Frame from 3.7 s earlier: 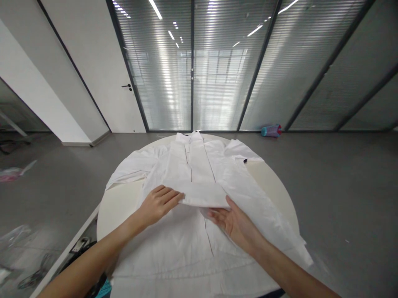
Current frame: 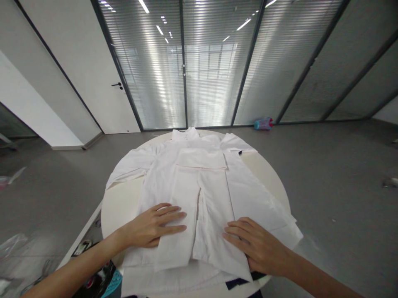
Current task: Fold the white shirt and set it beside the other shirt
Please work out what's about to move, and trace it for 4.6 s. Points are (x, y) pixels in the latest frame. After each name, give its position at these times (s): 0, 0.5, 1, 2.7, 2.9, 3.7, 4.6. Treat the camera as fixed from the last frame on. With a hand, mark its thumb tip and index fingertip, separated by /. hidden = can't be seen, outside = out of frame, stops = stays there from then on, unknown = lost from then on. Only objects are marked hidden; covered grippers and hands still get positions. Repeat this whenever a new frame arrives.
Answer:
white shirt: (202, 203) (202, 178) (201, 177) (202, 175) (202, 175) (202, 176) (201, 184)
left hand: (165, 236)/(186, 228) (183, 172)/(182, 184) unknown
right hand: (242, 248)/(223, 239) (224, 181)/(221, 185) (222, 179)/(224, 184) (214, 158)/(220, 154) (213, 156)/(217, 149) (222, 172)/(221, 165) (228, 185)/(220, 185)

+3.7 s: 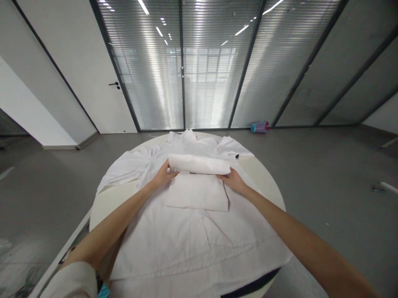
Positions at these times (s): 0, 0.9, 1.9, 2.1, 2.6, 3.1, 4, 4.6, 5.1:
white shirt: (198, 180) (196, 188) (194, 188) (195, 190) (196, 193) (196, 191) (195, 193) (181, 185) (181, 186)
stack of white button-up shirts: (193, 223) (193, 223) (193, 223) (193, 223) (193, 223) (193, 223) (193, 223) (178, 214) (181, 196)
left hand: (180, 172)/(177, 162) (173, 179)/(177, 168) (175, 192)/(173, 191) (174, 197)/(167, 175) (189, 184)/(192, 173) (202, 197)/(202, 176) (184, 214)/(187, 187) (165, 200)/(169, 180) (150, 182)/(159, 175)
right hand: (218, 176)/(217, 169) (224, 190)/(216, 190) (222, 202)/(221, 197) (225, 204)/(222, 199) (222, 203)/(219, 202) (202, 185)/(201, 170) (202, 190)/(204, 177) (188, 178)/(192, 169) (189, 178)/(190, 176)

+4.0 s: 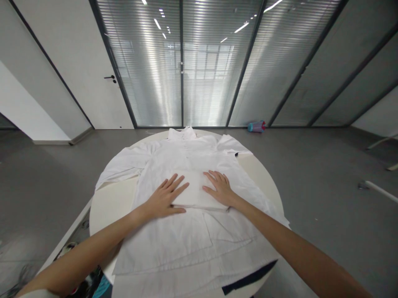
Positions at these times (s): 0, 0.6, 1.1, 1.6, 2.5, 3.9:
white shirt: (197, 190) (182, 181) (182, 183) (211, 178) (253, 170) (258, 171)
stack of white button-up shirts: (193, 220) (179, 211) (182, 193) stops
left hand: (185, 211)/(189, 183) (166, 196)/(171, 177) (151, 178)/(160, 171) (157, 181)/(162, 178) (161, 184)/(162, 181) (133, 178)/(133, 171)
right hand: (203, 187)/(204, 174) (189, 175)/(192, 166) (190, 175)/(191, 173) unknown

